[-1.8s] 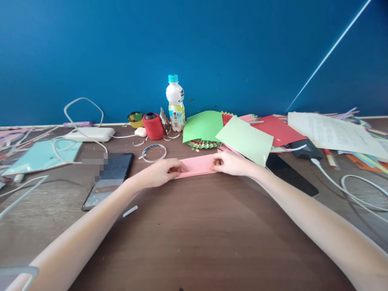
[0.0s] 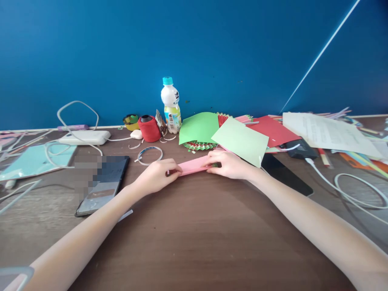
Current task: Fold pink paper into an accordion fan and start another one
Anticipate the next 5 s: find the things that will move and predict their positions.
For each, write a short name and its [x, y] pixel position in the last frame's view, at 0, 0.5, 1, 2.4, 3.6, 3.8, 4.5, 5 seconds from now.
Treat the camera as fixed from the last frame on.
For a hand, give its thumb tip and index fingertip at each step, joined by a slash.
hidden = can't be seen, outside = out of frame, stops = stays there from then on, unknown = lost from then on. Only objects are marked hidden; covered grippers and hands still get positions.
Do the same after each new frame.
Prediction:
pink paper with green edges: [194, 166] [196, 181] [196, 181] [196, 183] [194, 182] [195, 170] stops
left hand: [180, 172]/[181, 174] [178, 173]/[180, 174] [173, 176]/[180, 175] [174, 177]/[190, 174] [179, 174]/[185, 173] [179, 168]/[183, 166] [183, 178]/[181, 179] [178, 171]/[180, 174]
right hand: [207, 170]/[201, 169] [210, 165]/[207, 168] [215, 167]/[211, 172] [213, 170]/[197, 172] [209, 173]/[210, 172] [209, 164]/[211, 164] [209, 177]/[207, 177] [209, 171]/[209, 172]

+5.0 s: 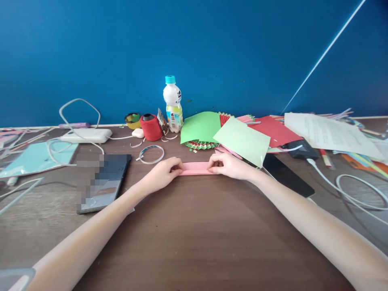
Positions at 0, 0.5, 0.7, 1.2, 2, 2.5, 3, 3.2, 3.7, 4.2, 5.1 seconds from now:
pink paper with green edges: [196, 168] [195, 168] [195, 168] [196, 168] [195, 168] [197, 174] [196, 176] stops
left hand: [180, 170]/[182, 173] [180, 172]/[182, 174] [180, 172]/[182, 174] [179, 172]/[186, 170] [180, 175]/[189, 172] [180, 169]/[183, 170] [178, 172]/[181, 173] [177, 172]/[180, 174] [174, 175]/[180, 175] [172, 176]/[176, 181] [183, 178]/[194, 177]
right hand: [210, 171]/[210, 172] [209, 169]/[208, 170] [209, 169]/[208, 170] [209, 169]/[208, 165] [208, 174]/[206, 173] [211, 163]/[207, 167] [211, 168]/[209, 170] [211, 167]/[210, 171] [218, 167]/[212, 172] [219, 168]/[216, 176] [211, 171]/[199, 174]

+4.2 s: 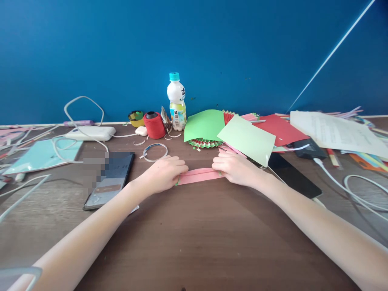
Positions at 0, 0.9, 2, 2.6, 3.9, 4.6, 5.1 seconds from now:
left hand: [175, 174]/[180, 179] [187, 176]/[198, 175] [189, 169]/[184, 172] [184, 169]/[187, 173] [183, 171]/[197, 169] [179, 172]/[197, 172] [185, 174]/[196, 171]
right hand: [223, 166]/[221, 175] [215, 170]/[203, 173] [211, 168]/[213, 173] [212, 167]/[213, 169] [210, 166]/[215, 166] [215, 166]/[203, 171] [214, 167]/[202, 170]

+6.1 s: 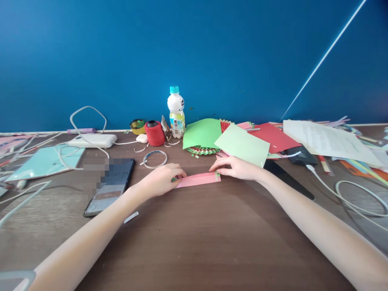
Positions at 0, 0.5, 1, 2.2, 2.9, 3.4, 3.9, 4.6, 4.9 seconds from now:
left hand: [181, 179]/[185, 180] [181, 179]/[186, 181] [180, 179]/[183, 181] [178, 178]/[185, 178] [176, 179]/[180, 181] [176, 180]/[191, 180] [178, 180]/[195, 180] [184, 195]/[190, 187] [190, 201]/[191, 180]
right hand: [216, 172]/[210, 173] [219, 175]/[212, 177] [214, 175]/[211, 178] [219, 173]/[212, 174] [220, 172]/[214, 176] [220, 173]/[201, 177] [219, 174]/[200, 177] [217, 183]/[204, 177] [219, 187]/[204, 176]

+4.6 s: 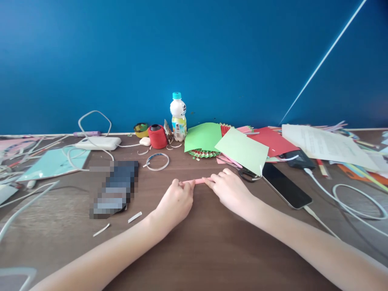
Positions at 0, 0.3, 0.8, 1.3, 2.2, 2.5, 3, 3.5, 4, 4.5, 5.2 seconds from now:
pink paper with green edges: [199, 181] [199, 181] [197, 179] [198, 171] [202, 172] [202, 172] [202, 172] [202, 172] [202, 172] [202, 172] [205, 168]
thin roll of double-sided tape: [158, 162] [158, 162] [158, 162] [164, 155] [193, 181] [193, 182] [186, 175] [178, 171] [169, 168] [162, 165] [165, 165]
long strip of white tape: hidden hidden hidden hidden hidden hidden [206, 178] [207, 166] [213, 181] [221, 168] [226, 169]
left hand: [186, 196]/[192, 188] [192, 202]/[193, 182] [179, 180]/[184, 171] [164, 164]/[166, 166] [204, 189]/[207, 180] [202, 188]/[205, 179] [193, 185]/[199, 179] [179, 176]/[188, 169] [169, 170]/[178, 167] [167, 169]/[174, 166] [203, 169]/[202, 169]
right hand: [218, 185]/[205, 179] [220, 189]/[205, 178] [221, 183]/[206, 176] [223, 177]/[209, 166] [211, 188]/[198, 175] [208, 188]/[205, 183] [217, 178]/[220, 183] [232, 162]/[237, 167] [220, 182]/[225, 186] [240, 162]/[244, 162] [252, 162]/[253, 157]

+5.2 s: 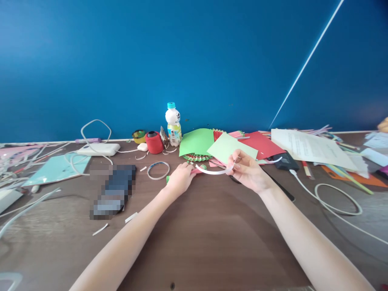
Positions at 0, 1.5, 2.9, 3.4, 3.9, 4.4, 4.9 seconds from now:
pink paper with green edges: [194, 171] [204, 190] [210, 185] [211, 185] [206, 194] [209, 194] [214, 188]
long strip of white tape: [213, 172] [207, 186] [210, 184] [210, 184] [209, 186] [212, 187] [216, 188]
left hand: [195, 172]/[195, 173] [210, 178]/[208, 182] [210, 182]/[210, 189] [210, 183]/[212, 188] [213, 181]/[212, 182] [216, 186]/[215, 186] [219, 202]/[221, 193]
right hand: [234, 165]/[236, 161] [216, 167]/[226, 166] [214, 169]/[222, 168] [213, 169]/[221, 170] [214, 167]/[215, 171] [217, 165]/[219, 166] [222, 161]/[223, 161]

